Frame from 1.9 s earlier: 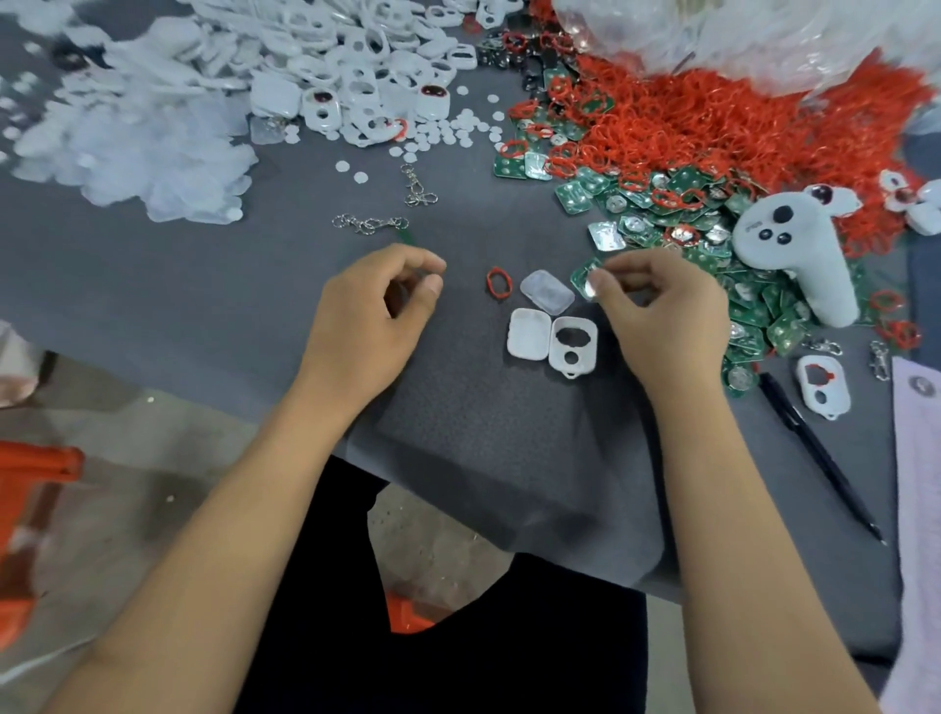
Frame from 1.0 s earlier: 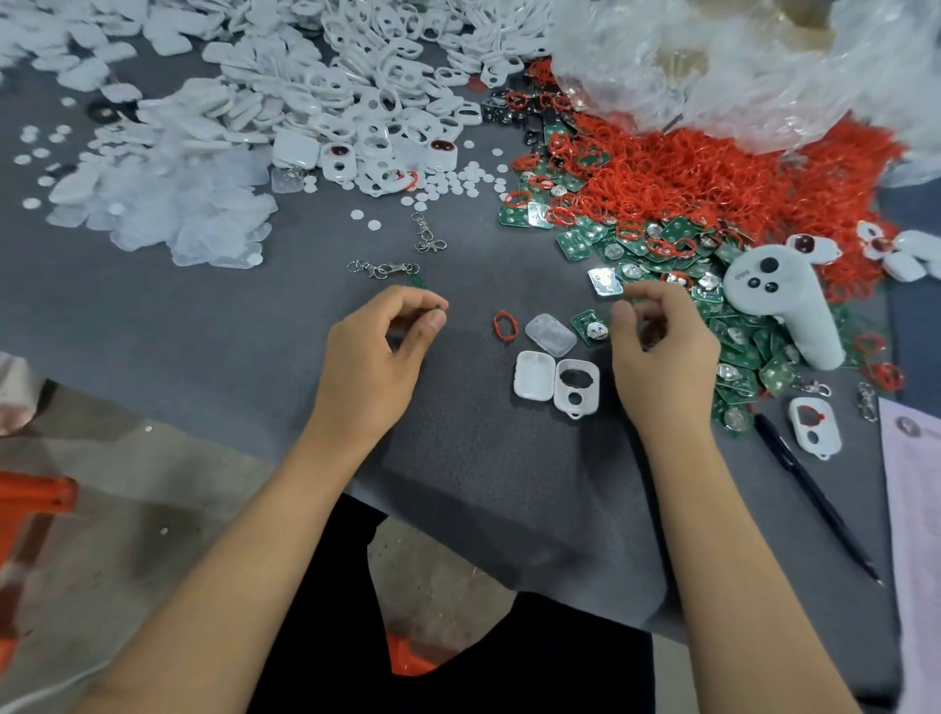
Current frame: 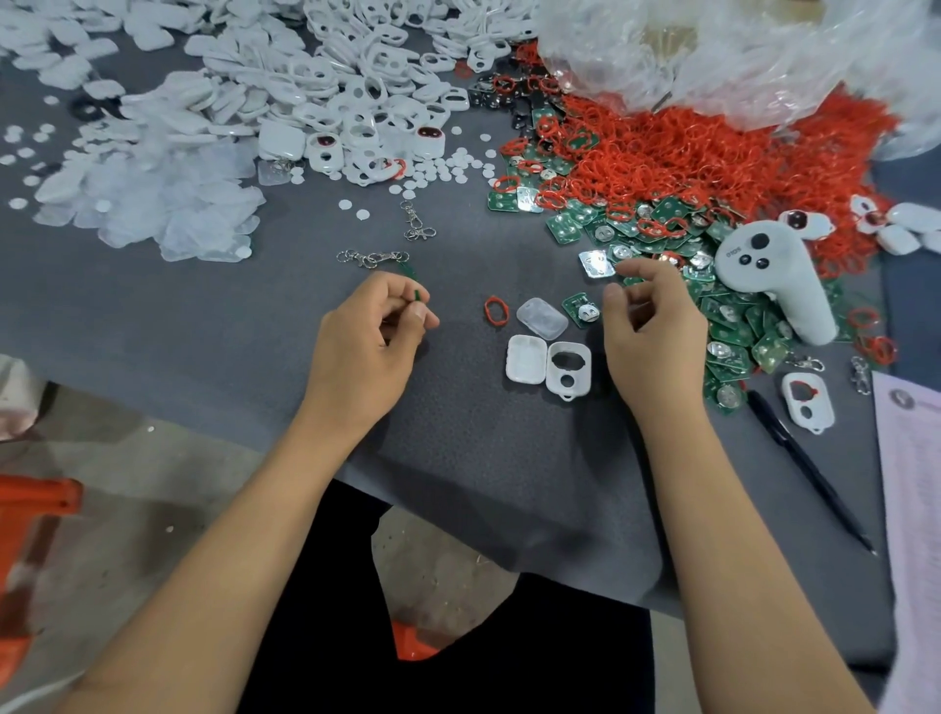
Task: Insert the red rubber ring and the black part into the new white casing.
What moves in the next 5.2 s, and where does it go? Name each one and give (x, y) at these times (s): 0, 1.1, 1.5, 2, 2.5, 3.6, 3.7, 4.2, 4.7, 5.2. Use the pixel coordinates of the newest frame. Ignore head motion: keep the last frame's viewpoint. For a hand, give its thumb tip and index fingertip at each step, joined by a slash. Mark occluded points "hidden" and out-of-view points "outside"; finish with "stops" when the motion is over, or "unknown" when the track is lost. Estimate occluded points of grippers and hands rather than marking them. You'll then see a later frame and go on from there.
red rubber ring: (496, 311) (496, 311) (496, 311) (496, 311) (496, 311) (496, 311) (496, 311) (496, 311) (496, 311) (579, 329)
black oval part: hidden hidden hidden hidden hidden (623, 335) (637, 335) (615, 337) (628, 356) hidden
thin green sliver: (416, 296) hidden hidden (445, 275) stops
left hand: (415, 306)/(422, 304) (419, 228)/(413, 213) (513, 143)/(512, 142) (537, 120)/(527, 114) (526, 128)/(528, 127) (534, 379)/(520, 330) (543, 392)/(522, 330) (553, 396)/(530, 317) (481, 332)/(492, 306) (569, 324)/(570, 333)
right hand: (614, 288)/(617, 273) (618, 287)/(604, 288) (588, 150)/(576, 156) (558, 125)/(549, 136) (572, 131)/(560, 141) (627, 338)/(637, 338) (640, 344)/(638, 330) (622, 344)/(618, 330) (631, 355)/(629, 354) (589, 353)/(611, 319)

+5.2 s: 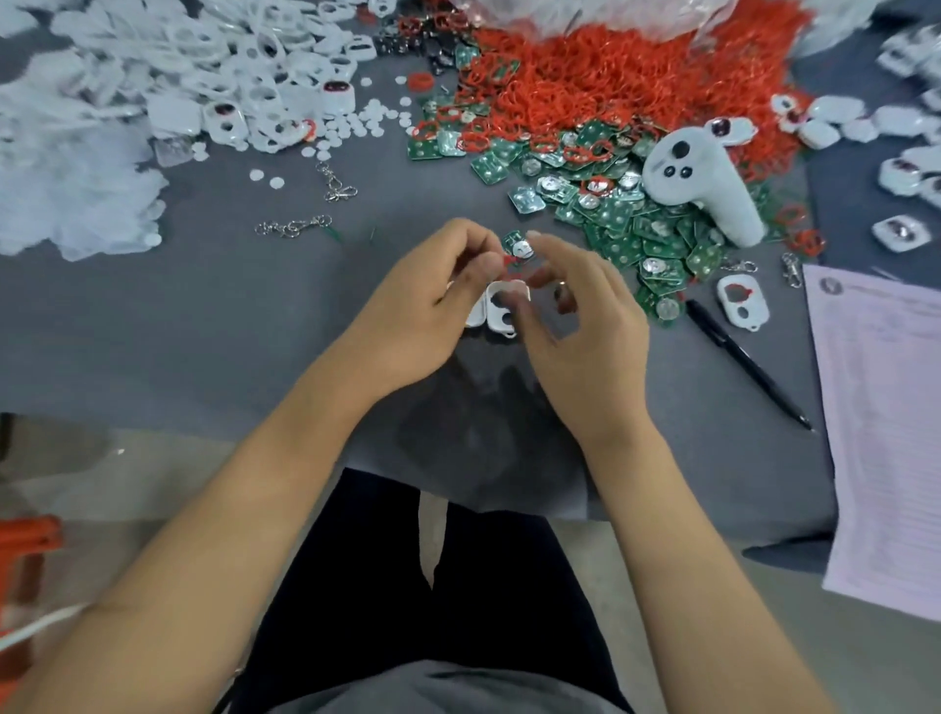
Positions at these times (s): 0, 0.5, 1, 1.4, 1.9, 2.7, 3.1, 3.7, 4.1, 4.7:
white casing front with holes: (504, 308) (510, 308) (511, 280) (424, 228) (405, 230) (419, 223) (424, 226) (427, 235) (421, 233) (411, 240)
red rubber ring: (507, 262) (581, 258) (567, 257) (451, 215) (449, 226) (435, 227) (440, 229) (435, 229) (422, 222) (410, 227)
white casing back shell: (476, 309) (475, 307) (473, 306) (456, 311) stops
left hand: (494, 257)/(497, 267) (526, 331)/(503, 299) (500, 280)/(499, 279) (393, 230)/(405, 242) (382, 221)/(392, 238) (405, 230)/(422, 212) (413, 235)/(431, 224) (414, 232)/(434, 233) (406, 224)/(427, 228) (400, 229)/(415, 248)
right hand: (520, 284)/(537, 246) (571, 256)/(596, 222) (549, 260)/(577, 242) (463, 226)/(478, 200) (451, 229)/(462, 210) (445, 238)/(447, 213) (452, 241)/(451, 212) (445, 239)/(455, 206) (438, 228)/(421, 219) (431, 226)/(410, 232)

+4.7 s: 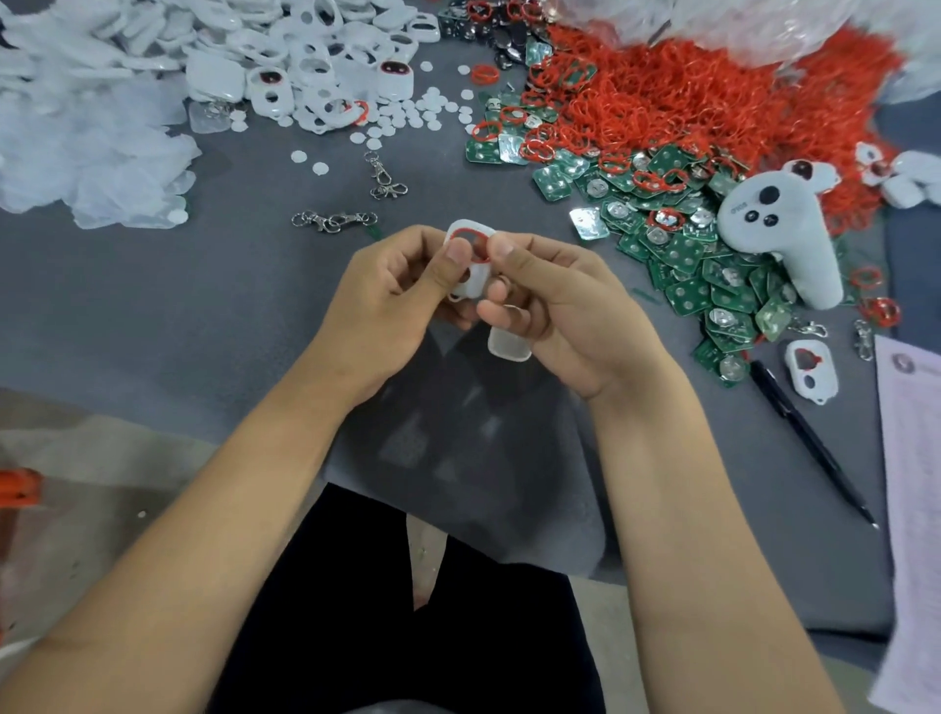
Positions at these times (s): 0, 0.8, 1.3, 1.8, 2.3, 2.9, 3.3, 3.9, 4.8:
white casing front with holes: (469, 259) (466, 259) (454, 256) (475, 260) (469, 226) (469, 231) (465, 232) (464, 230) (445, 239)
red rubber ring: (469, 244) (464, 253) (451, 238) (471, 243) (459, 227) (459, 233) (455, 234) (452, 230) (467, 237)
left hand: (461, 247)/(473, 270) (443, 231)/(458, 233) (424, 224)/(453, 237) (454, 248)/(472, 216) (450, 245)/(448, 235) (449, 247)/(454, 243) (447, 247)/(452, 246) (444, 244)/(448, 245) (456, 258)/(461, 253)
right hand: (494, 248)/(470, 251) (480, 246)/(471, 253) (474, 237)/(446, 239) (493, 246)/(472, 260) (481, 257)/(465, 240) (480, 265)/(472, 259) (472, 261)/(464, 254) (474, 256)/(464, 249) (471, 253)/(474, 254)

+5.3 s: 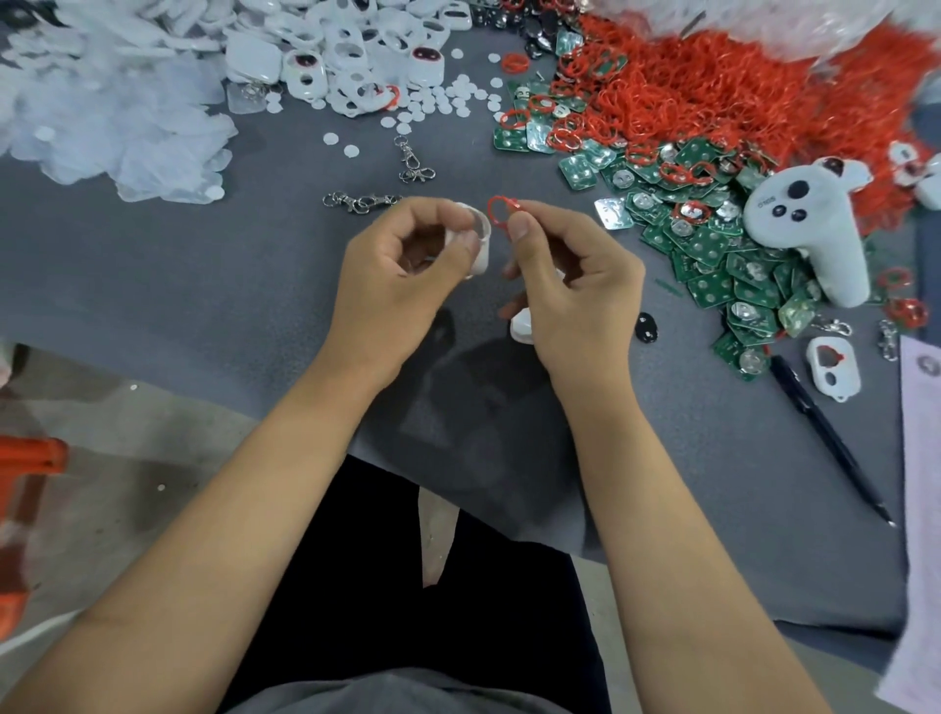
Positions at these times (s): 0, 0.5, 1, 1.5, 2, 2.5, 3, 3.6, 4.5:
white casing front with holes: (470, 240) (463, 265) (471, 251) (482, 229) (477, 238) (475, 241) (471, 245) (472, 251) (481, 250)
red rubber ring: (503, 210) (475, 233) (483, 224) (494, 225) (489, 227) (486, 229) (484, 233) (486, 242) (496, 231)
left hand: (469, 237)/(471, 228) (455, 216)/(473, 241) (458, 224)/(485, 218) (462, 236)/(469, 218) (457, 220)/(477, 227) (454, 210)/(474, 218) (448, 211)/(472, 226) (450, 217)/(476, 234) (466, 227)/(484, 231)
right hand: (531, 227)/(518, 216) (484, 248)/(494, 229) (496, 243)/(504, 222) (511, 248)/(512, 216) (509, 248)/(508, 216) (506, 244)/(506, 218) (502, 253)/(500, 225) (493, 252)/(497, 243) (508, 239)/(516, 224)

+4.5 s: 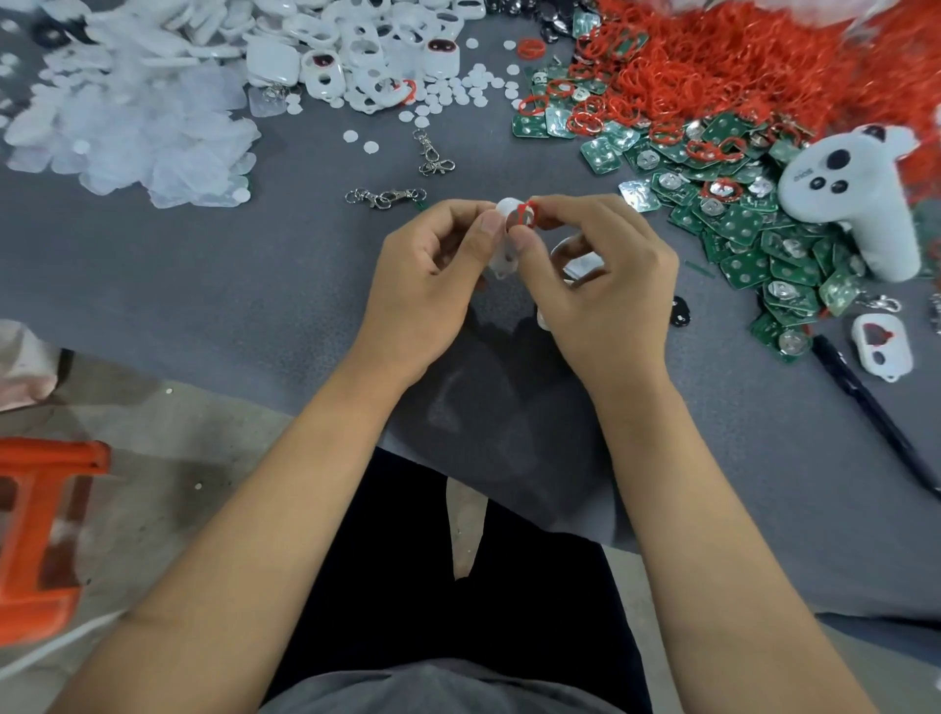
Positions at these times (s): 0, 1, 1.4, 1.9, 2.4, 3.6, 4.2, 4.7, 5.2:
white casing front with holes: (506, 238) (496, 231) (497, 232) (496, 234) (500, 225) (486, 224) (503, 237) (508, 244) (524, 243)
red rubber ring: (520, 218) (507, 219) (509, 219) (508, 222) (511, 222) (484, 209) (503, 220) (508, 227) (519, 228)
left hand: (490, 215)/(508, 219) (471, 199)/(495, 208) (475, 199)/(497, 207) (473, 204)/(505, 224) (484, 207)/(506, 207) (465, 196)/(504, 194) (475, 208)/(522, 216) (486, 213)/(524, 221) (518, 239)/(540, 236)
right hand: (533, 225)/(541, 210) (528, 238)/(528, 208) (528, 239)/(526, 211) (525, 242)/(524, 216) (527, 239)/(527, 214) (535, 222)/(531, 193) (519, 227)/(502, 250) (523, 232)/(508, 260) (525, 238)/(537, 263)

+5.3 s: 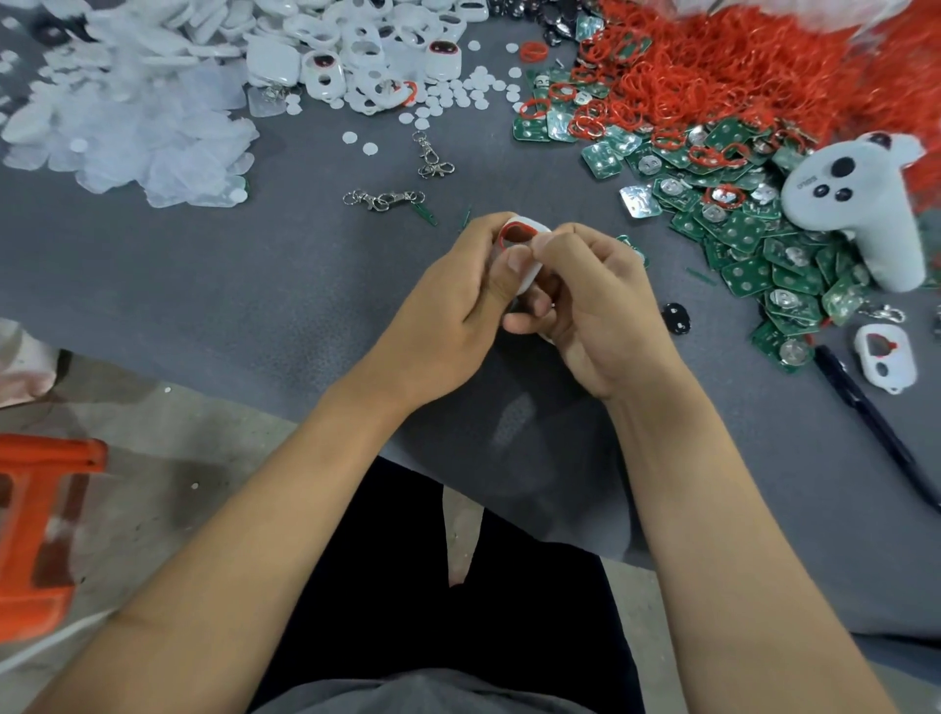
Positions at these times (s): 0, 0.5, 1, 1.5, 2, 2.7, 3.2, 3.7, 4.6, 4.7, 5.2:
white casing front with holes: (522, 249) (495, 229) (521, 251) (598, 303) (534, 221) (521, 226) (494, 207) (466, 217) (520, 358) (520, 358) (507, 315)
red rubber ring: (518, 234) (498, 217) (521, 238) (603, 296) (535, 207) (526, 213) (494, 193) (470, 202) (525, 341) (525, 341) (509, 302)
black oval part: (675, 318) (675, 318) (675, 318) (678, 316) (622, 233) (577, 201) (566, 205) (570, 286) (583, 297) (590, 297) hidden
left hand: (520, 245)/(538, 240) (497, 224)/(511, 217) (511, 234)/(529, 203) (614, 325)/(627, 263) (544, 259)/(522, 176) (530, 258)/(521, 176) (512, 242)/(490, 162) (489, 219)/(476, 172) (514, 226)/(533, 233) (536, 279)/(536, 268) (530, 343)/(510, 295)
right hand: (523, 247)/(535, 271) (524, 225)/(505, 225) (750, 274)/(724, 264) (672, 316)/(680, 309) (627, 254)/(635, 219) (584, 212)/(591, 200) (575, 226)/(576, 189) (595, 233)/(578, 220) (576, 306)/(587, 281) (585, 305)/(591, 281) (648, 258)/(654, 251)

